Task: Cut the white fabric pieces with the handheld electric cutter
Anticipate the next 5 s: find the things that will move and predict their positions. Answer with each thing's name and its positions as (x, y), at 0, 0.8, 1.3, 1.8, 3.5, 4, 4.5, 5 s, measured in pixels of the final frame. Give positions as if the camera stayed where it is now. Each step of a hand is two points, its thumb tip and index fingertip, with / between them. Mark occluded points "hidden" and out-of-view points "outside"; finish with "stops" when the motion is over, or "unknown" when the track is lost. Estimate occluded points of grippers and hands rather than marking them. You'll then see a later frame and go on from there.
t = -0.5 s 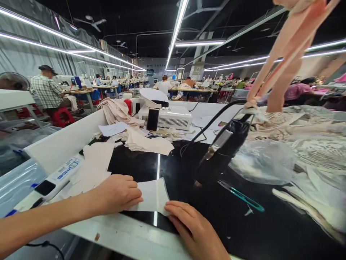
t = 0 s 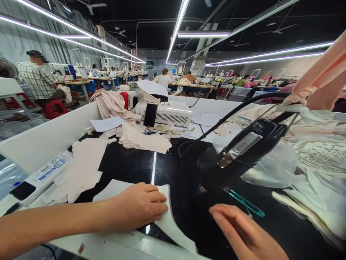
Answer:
white fabric piece: (142, 206) (145, 201) (138, 200) (137, 199) (146, 215) (137, 198) (132, 199) (133, 199)
black handheld electric cutter: (242, 153) (241, 156) (234, 156) (239, 157) (235, 161) (233, 159) (233, 158) (231, 156)
left hand: (163, 215)/(163, 212) (186, 220)/(183, 217) (184, 223)/(182, 218) (185, 222)/(183, 218) (179, 231)/(183, 229) (184, 222)/(184, 215) (179, 222)/(180, 215) (181, 223)/(180, 213)

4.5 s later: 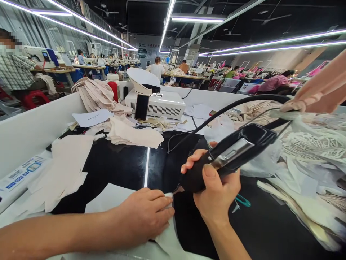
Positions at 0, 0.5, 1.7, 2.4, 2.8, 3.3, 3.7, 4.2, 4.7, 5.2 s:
white fabric piece: (122, 199) (122, 199) (123, 199) (123, 199) (123, 200) (130, 216) (127, 207) (124, 195) (125, 195) (126, 199)
black handheld electric cutter: (230, 157) (230, 155) (227, 156) (227, 156) (222, 156) (232, 167) (239, 175) (322, 223) (335, 228) (334, 228)
left hand: (170, 218)/(171, 210) (172, 219)/(172, 208) (174, 218)/(171, 207) (173, 221)/(172, 207) (174, 220)/(172, 208) (156, 217)/(167, 215) unknown
right hand: (200, 157)/(210, 148) (200, 157)/(211, 144) (198, 156)/(211, 146) (197, 157)/(209, 145) (191, 157)/(204, 148) (187, 177)/(219, 161) (193, 184)/(230, 182) (238, 201)/(263, 192) (243, 206)/(266, 193) (243, 204)/(268, 191)

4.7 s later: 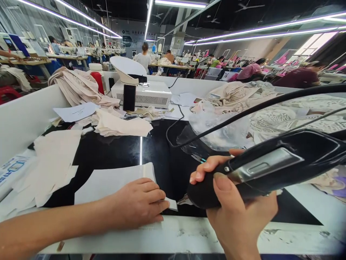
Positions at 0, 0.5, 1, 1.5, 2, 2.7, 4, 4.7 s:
black handheld electric cutter: (268, 166) (267, 166) (264, 165) (261, 171) (261, 170) (266, 175) (228, 161) (246, 166)
left hand: (166, 216)/(165, 204) (173, 225)/(173, 208) (173, 222)/(172, 206) (174, 222)/(170, 205) (173, 220)/(171, 206) (170, 216)/(169, 205) (168, 212)/(164, 204) (168, 212)/(163, 205)
right hand: (211, 164)/(229, 154) (211, 163)/(230, 152) (210, 163)/(228, 153) (209, 165)/(234, 154) (213, 165)/(233, 155) (211, 169)/(232, 158) (191, 156)/(213, 146) (201, 160)/(226, 150)

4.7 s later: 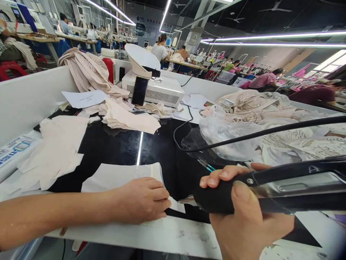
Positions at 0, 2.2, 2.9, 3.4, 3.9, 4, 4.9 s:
white fabric piece: (124, 178) (158, 181) (147, 193) (144, 193) stops
black handheld electric cutter: (281, 188) (265, 163) (269, 167) (259, 161) (242, 158) (239, 158) (253, 161)
left hand: (170, 213)/(166, 205) (146, 194)/(158, 197) (168, 193)/(180, 181) (163, 194)/(172, 180) (162, 193)/(173, 182) (161, 192)/(170, 182) (162, 196)/(171, 183)
right hand: (226, 171)/(254, 165) (234, 163)/(244, 161) (236, 161)/(243, 157) (229, 155)/(236, 153) (216, 155)/(224, 152) (213, 154)/(220, 150) (223, 154)/(232, 152)

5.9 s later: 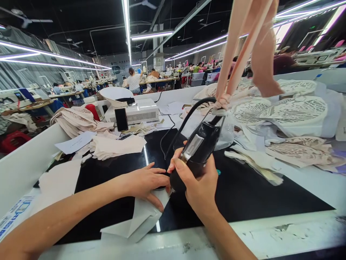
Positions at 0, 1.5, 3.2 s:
black handheld electric cutter: (197, 152) (185, 166) (184, 172)
left hand: (162, 213)/(170, 195) (161, 215)/(181, 190) unknown
right hand: (173, 156)/(184, 149) (166, 167)/(173, 155) (159, 174)/(172, 170)

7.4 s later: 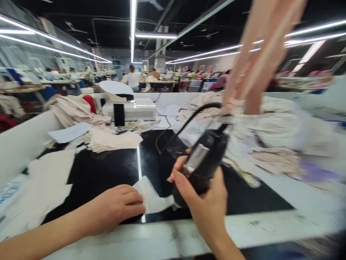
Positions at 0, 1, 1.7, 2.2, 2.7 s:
white fabric piece: (148, 199) hidden hidden hidden (131, 208)
black handheld electric cutter: (202, 165) (190, 158) (185, 158) (184, 160) (202, 165)
right hand: (169, 167)/(185, 158) (165, 169)/(182, 162) (162, 165)/(179, 163) (164, 169)/(182, 166) (169, 166)/(184, 162)

